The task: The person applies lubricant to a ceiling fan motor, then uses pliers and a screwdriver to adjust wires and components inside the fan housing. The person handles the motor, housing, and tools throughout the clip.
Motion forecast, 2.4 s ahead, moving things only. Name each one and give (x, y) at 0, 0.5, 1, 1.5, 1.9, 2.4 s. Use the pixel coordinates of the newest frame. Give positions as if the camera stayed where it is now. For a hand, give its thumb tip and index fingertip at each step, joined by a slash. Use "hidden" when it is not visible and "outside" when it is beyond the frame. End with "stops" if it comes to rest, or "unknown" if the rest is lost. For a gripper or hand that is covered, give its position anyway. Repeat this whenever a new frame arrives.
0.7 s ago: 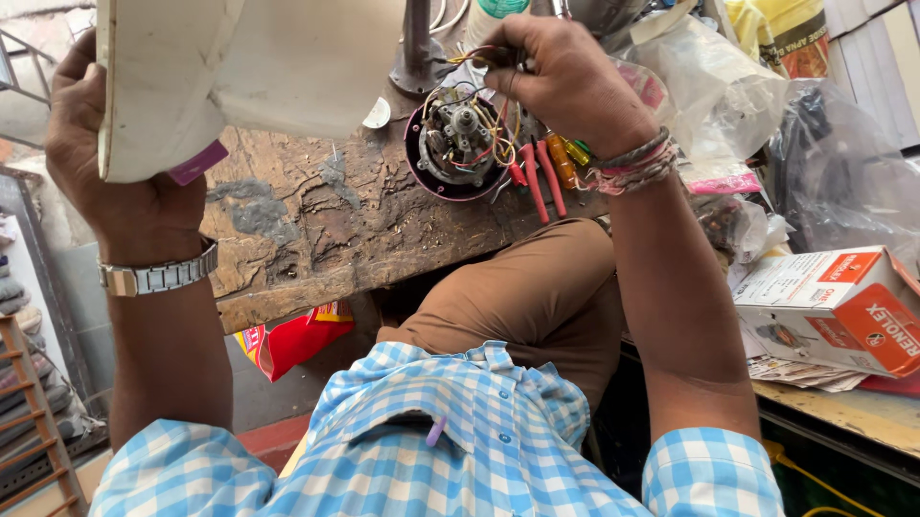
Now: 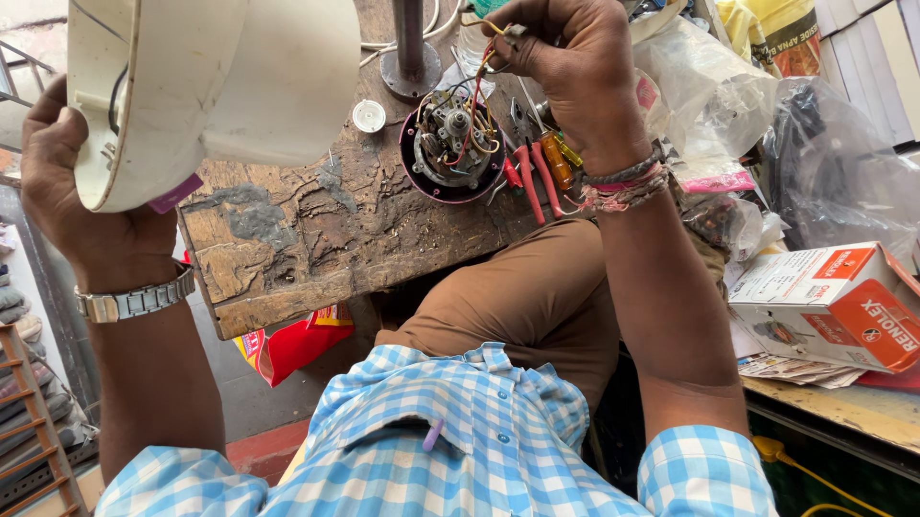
white plastic motor housing: (208, 83) (219, 82) (229, 85) (421, 96) (462, 125) (453, 121)
bundle of colored motor wires: (483, 60) (484, 57) (473, 60) (479, 90) (446, 149) (446, 149)
left hand: (62, 119)/(64, 76) (72, 114)/(78, 72) (95, 99)/(102, 57) (281, 79)/(275, 32) (330, 121)/(320, 75) (353, 125)/(337, 82)
right hand: (495, 39)/(494, 22) (494, 39)/(497, 17) (477, 45)/(478, 23) (486, 93)/(474, 62) (544, 130)/(528, 105) (557, 167)/(533, 143)

